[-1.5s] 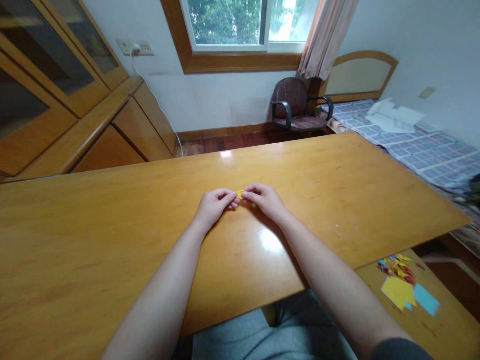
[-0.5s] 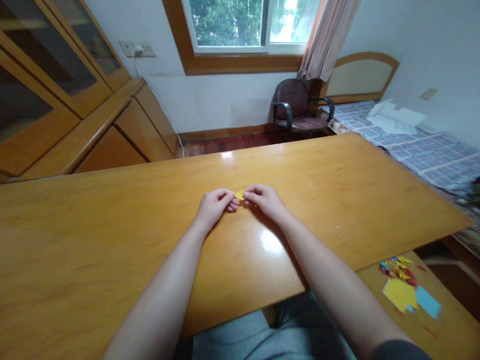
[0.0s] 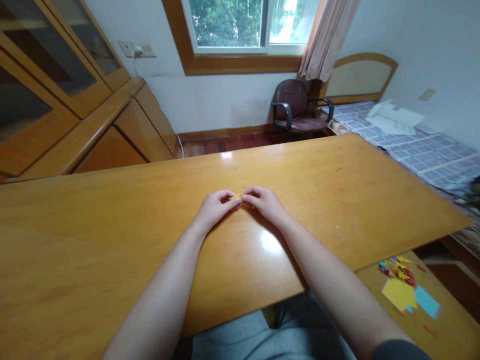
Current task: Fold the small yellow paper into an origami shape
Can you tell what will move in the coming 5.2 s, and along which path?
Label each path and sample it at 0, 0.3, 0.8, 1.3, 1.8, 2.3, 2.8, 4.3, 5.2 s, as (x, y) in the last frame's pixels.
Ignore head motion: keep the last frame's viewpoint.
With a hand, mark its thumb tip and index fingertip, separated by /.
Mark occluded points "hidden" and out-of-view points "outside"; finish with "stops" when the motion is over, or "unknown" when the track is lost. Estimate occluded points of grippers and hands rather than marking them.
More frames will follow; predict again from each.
left hand: (242, 201)/(239, 203) (240, 199)/(239, 203) (238, 195)/(236, 193) (234, 193)/(232, 189) (234, 193)/(231, 185) (237, 197)/(235, 197) (237, 196)/(233, 198) (233, 193)/(237, 196) (236, 193)/(236, 200)

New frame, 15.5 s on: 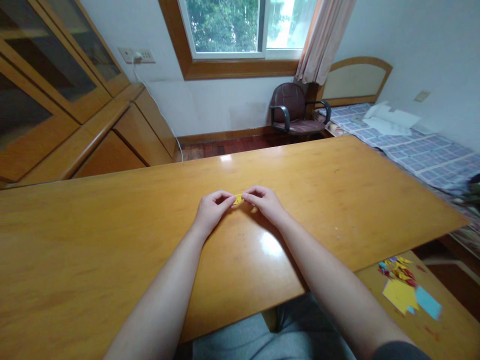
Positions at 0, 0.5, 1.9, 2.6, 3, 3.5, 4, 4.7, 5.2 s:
small folded yellow paper: (239, 199) (239, 198) (240, 196) (241, 195) (236, 200) (236, 200) (237, 203) (237, 208) (236, 212)
left hand: (236, 199)/(234, 201) (238, 201)/(237, 204) (230, 195)/(235, 204) (240, 206)/(238, 202) (237, 204)/(238, 194) (239, 202)/(235, 208) (236, 199)/(234, 206) (239, 201)/(239, 207) (240, 205)/(238, 211)

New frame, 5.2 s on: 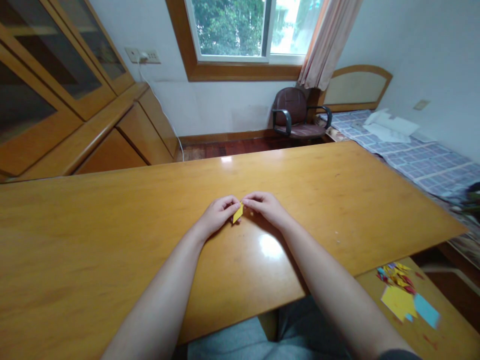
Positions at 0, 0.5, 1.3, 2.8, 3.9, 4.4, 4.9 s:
small folded yellow paper: (238, 213) (238, 213) (239, 205) (240, 203) (243, 199) stops
left hand: (241, 206)/(239, 212) (241, 205)/(240, 213) (241, 201)/(237, 200) stops

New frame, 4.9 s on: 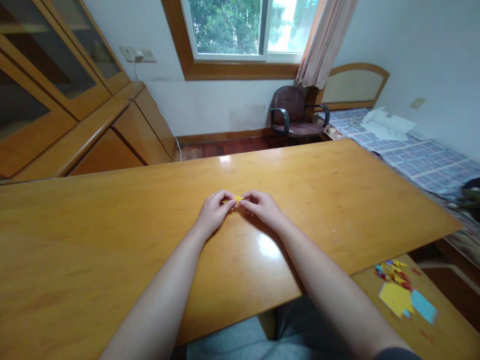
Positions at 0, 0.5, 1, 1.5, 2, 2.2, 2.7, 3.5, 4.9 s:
left hand: (236, 201)/(235, 203) (236, 201)/(234, 204) (236, 202)/(234, 204) (237, 202)/(235, 203) (236, 200)/(231, 196) (236, 201)/(232, 194) (237, 202)/(234, 194) stops

